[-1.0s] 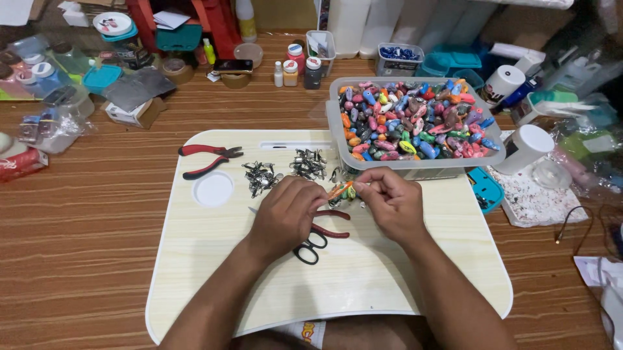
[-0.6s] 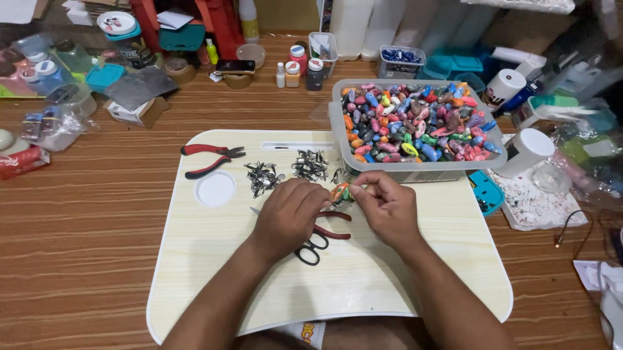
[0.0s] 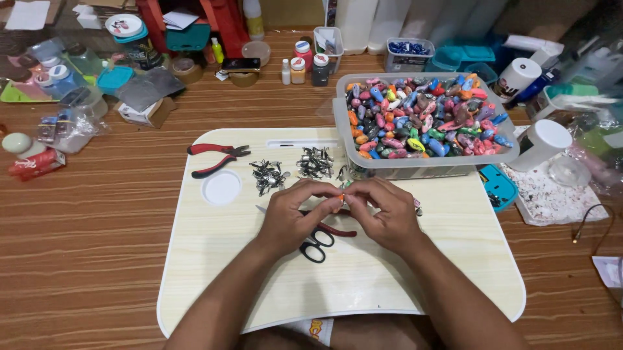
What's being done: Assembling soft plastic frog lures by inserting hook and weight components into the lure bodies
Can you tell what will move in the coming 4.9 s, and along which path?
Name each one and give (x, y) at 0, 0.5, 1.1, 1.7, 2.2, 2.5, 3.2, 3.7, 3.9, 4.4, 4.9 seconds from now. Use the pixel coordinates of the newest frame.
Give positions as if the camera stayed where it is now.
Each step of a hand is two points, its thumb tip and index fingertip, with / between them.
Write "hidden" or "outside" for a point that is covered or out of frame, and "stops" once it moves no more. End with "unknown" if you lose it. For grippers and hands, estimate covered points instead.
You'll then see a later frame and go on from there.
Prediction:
orange soft plastic frog lure: (342, 197) (342, 198) (343, 201) (338, 204) (334, 206) (331, 207) (330, 198) (329, 193) (315, 184) (319, 193) (327, 203)
left hand: (337, 203)/(339, 196) (337, 198)/(339, 195) (337, 201)/(339, 195) (338, 197)/(338, 195) (335, 202)/(338, 202) (330, 195)/(333, 197) (336, 206)/(313, 199) (330, 195)/(324, 185) (311, 181)/(318, 165) (314, 184)/(318, 172) (326, 198)/(323, 184)
right hand: (345, 194)/(344, 193) (350, 197)/(349, 198) (346, 197)/(348, 195) (352, 192)/(349, 191) (349, 195)/(347, 196) (350, 193)/(348, 192) (342, 196)/(334, 187) (387, 200)/(380, 199) (337, 196)/(332, 190) (334, 199)/(326, 197) (338, 200)/(339, 202)

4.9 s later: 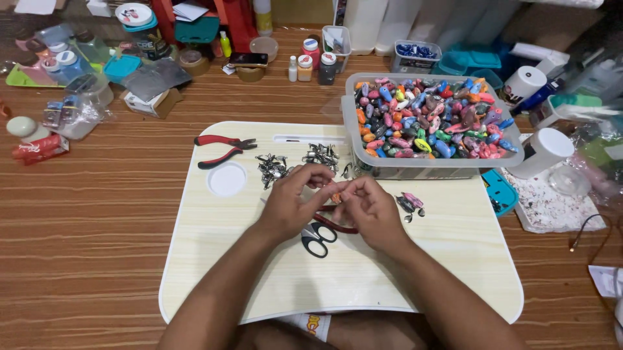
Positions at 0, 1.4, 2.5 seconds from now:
left hand: (335, 190)/(333, 177) (325, 189)/(324, 192) (329, 200)/(336, 183)

